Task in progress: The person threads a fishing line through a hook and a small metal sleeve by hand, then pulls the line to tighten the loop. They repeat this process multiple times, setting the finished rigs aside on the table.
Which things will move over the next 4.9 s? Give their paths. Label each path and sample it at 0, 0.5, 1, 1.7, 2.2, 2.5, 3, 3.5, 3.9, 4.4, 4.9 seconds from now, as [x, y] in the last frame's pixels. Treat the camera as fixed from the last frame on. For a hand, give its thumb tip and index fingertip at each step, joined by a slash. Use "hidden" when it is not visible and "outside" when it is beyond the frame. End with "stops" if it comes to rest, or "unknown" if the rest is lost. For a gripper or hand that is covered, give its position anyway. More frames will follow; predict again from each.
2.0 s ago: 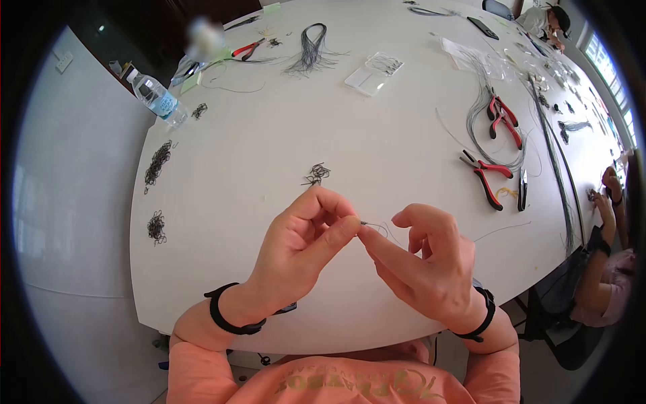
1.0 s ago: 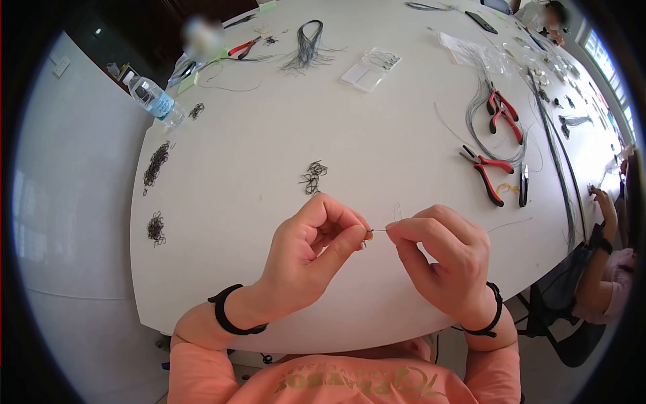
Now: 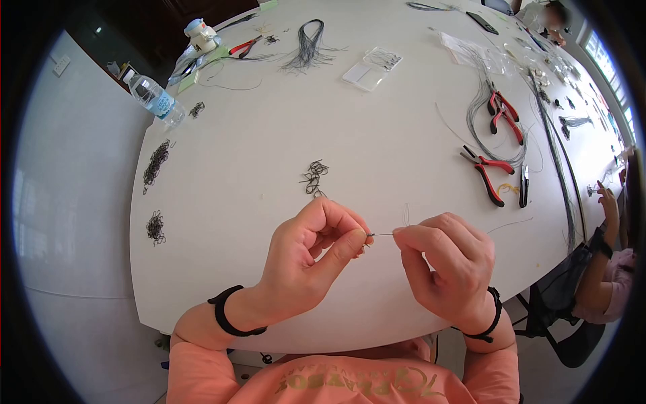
fishing hook with tied line: [368, 236] [357, 222] [362, 221] [374, 243] [375, 245] [375, 251] [376, 245] stops
left hand: [360, 234]/[353, 236] [347, 222]/[341, 224] [348, 221]/[343, 221] [368, 246]/[368, 239] [366, 247]/[366, 243] [366, 256]/[363, 253] [366, 248]/[366, 245] [364, 246]/[364, 242] [363, 245]/[358, 244] [367, 244]/[369, 233] [366, 248]/[363, 245]
right hand: [410, 240]/[405, 238] [452, 211]/[451, 212] [430, 219]/[439, 195] [395, 244]/[402, 242] [394, 250]/[396, 245] [393, 254]/[393, 247] [394, 250]/[397, 247] [396, 248]/[401, 242] [404, 248]/[409, 249] [394, 248]/[401, 243] [394, 248]/[402, 247]

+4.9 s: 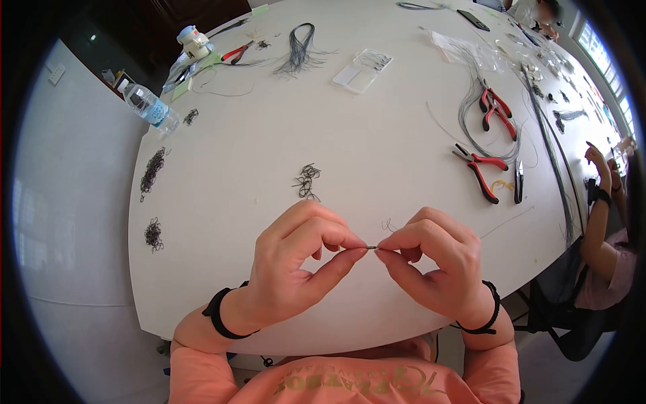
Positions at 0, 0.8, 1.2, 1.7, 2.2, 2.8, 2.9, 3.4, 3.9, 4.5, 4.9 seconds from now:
fishing hook with tied line: [369, 247] [199, 252] [183, 276] stops
thin gray fishing line: hidden hidden hidden hidden hidden hidden hidden [457, 141] [374, 240] [354, 250] [358, 249]
left hand: [356, 250]/[352, 247] [189, 248]/[185, 251] [188, 274]/[186, 271] [172, 283]/[173, 281] [180, 287]/[181, 273] [175, 271]/[171, 273] [180, 266]/[175, 267] [339, 265]/[335, 260] [343, 236]/[351, 221] [345, 266]/[348, 268] [340, 256]/[352, 249]
right hand: [385, 249]/[391, 247] [511, 228]/[510, 223] [403, 84]/[403, 88] [289, 118]/[267, 100] [407, 196]/[387, 177] [488, 222]/[479, 197] [504, 211]/[501, 188] [458, 137]/[462, 135] [385, 240]/[393, 236] [371, 243]/[360, 228] [370, 250]/[380, 243]

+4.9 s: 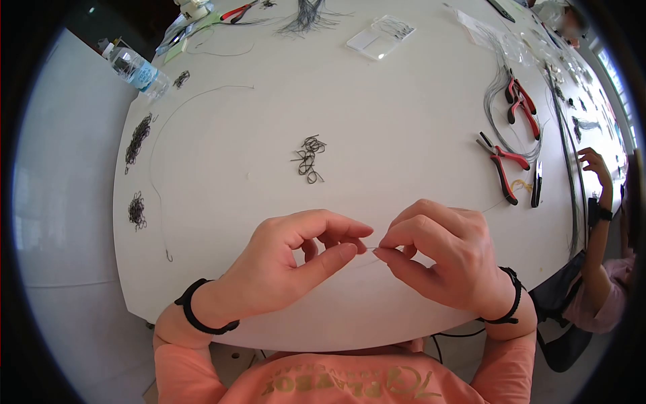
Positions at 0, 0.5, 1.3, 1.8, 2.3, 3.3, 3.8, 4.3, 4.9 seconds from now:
thin gray fishing line: [370, 248] [367, 255] [364, 256] [362, 253] [367, 261] [328, 234] [326, 230] [360, 233] [340, 221]
dark metal fishing hook: hidden hidden hidden hidden hidden hidden [323, 174] [328, 226] [334, 236]
left hand: [348, 254]/[363, 246] [349, 262]/[364, 248] [339, 257]/[345, 254] [339, 255]/[341, 253] [347, 260]/[347, 260] [264, 201]/[269, 209] [277, 206]/[276, 202] [309, 224]/[310, 222] [320, 237]/[326, 228]
right hand: [384, 250]/[399, 246] [371, 254]/[391, 257] [375, 261]/[388, 260] [373, 256]/[387, 251] [368, 271]/[380, 251] [376, 199]/[384, 185] [343, 174]/[350, 174] [350, 226]/[363, 229] [359, 239]/[361, 240]

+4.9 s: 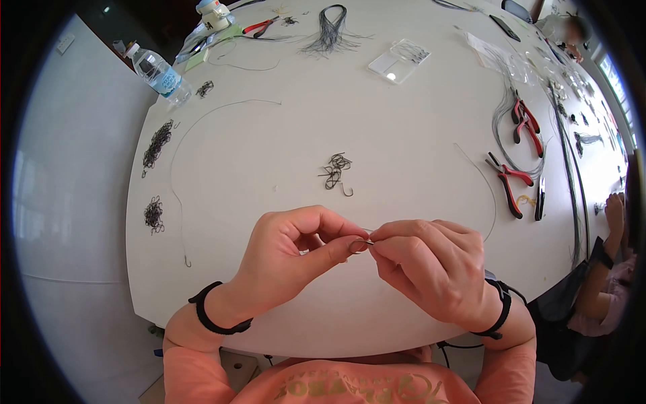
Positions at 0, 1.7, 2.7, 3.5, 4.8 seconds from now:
thin gray fishing line: [371, 230] [375, 231] [374, 231] [376, 232] [432, 261]
right hand: [388, 246]/[392, 246] [386, 247]/[399, 253] [389, 247]/[389, 247] [389, 247]/[391, 250] [473, 155]/[477, 154]

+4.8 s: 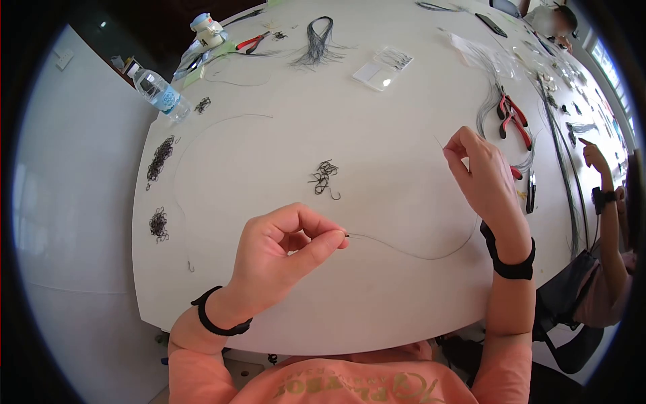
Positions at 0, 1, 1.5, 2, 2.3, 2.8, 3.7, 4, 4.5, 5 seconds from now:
thin gray fishing line: [414, 256] [404, 249] [406, 252] [406, 252] [406, 255] [398, 255] [394, 259] [394, 259] [394, 257] [399, 257]
dark metal fishing hook: [346, 235] [389, 213] [392, 222] [395, 225] [396, 229] [392, 225] [393, 227] [393, 224] stops
left hand: [332, 238]/[331, 239] [377, 216]/[378, 211] [377, 226]/[380, 219] [381, 227]/[386, 220] [379, 232]/[383, 226] [383, 223]/[382, 220] [381, 226]/[382, 220] [375, 227]/[381, 220] [376, 230]/[377, 225] [376, 228]/[372, 225]
right hand: [453, 153]/[458, 151] [416, 206]/[430, 202] [421, 220]/[430, 212] [422, 224]/[434, 219] [422, 229]/[433, 222] [407, 232]/[415, 219] [410, 230]/[415, 225] [412, 231]/[413, 223] [409, 229]/[413, 222] [417, 211]/[424, 204]

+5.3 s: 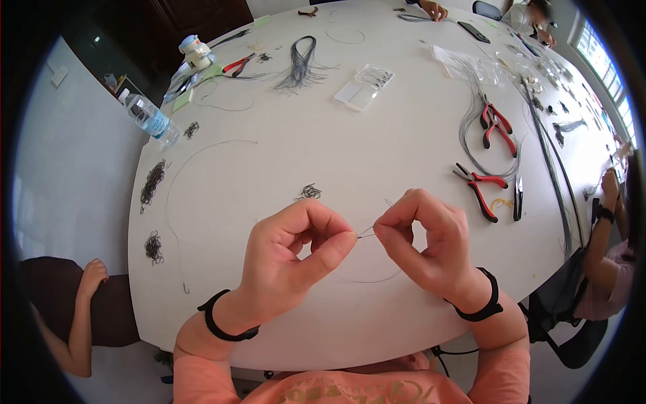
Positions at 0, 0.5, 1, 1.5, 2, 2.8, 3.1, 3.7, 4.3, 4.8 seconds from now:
thin gray fishing line: [376, 281] [357, 279] [375, 279] [374, 283] [376, 283] [367, 273] [370, 274] [387, 283] [365, 280] [370, 274]
dark metal fishing hook: [357, 237] [357, 228] [373, 250] [366, 241] [364, 239] [357, 229] [366, 239] [372, 257] [361, 235] [366, 238]
left hand: [348, 241]/[342, 240] [343, 232]/[337, 232] [359, 248]/[357, 245] [353, 244]/[348, 242] [350, 240]/[345, 242] [347, 232]/[338, 233] [351, 237]/[348, 239] [364, 257]/[357, 255] [351, 237]/[344, 239] [352, 233]/[351, 238]
right hand: [379, 232]/[387, 227] [371, 256]/[371, 257] [386, 235]/[390, 231] [373, 240]/[381, 241] [384, 230]/[390, 230] [383, 258]/[386, 250] [387, 251]/[386, 248] [376, 234]/[380, 240] [365, 255]/[373, 256] [386, 242]/[380, 237]

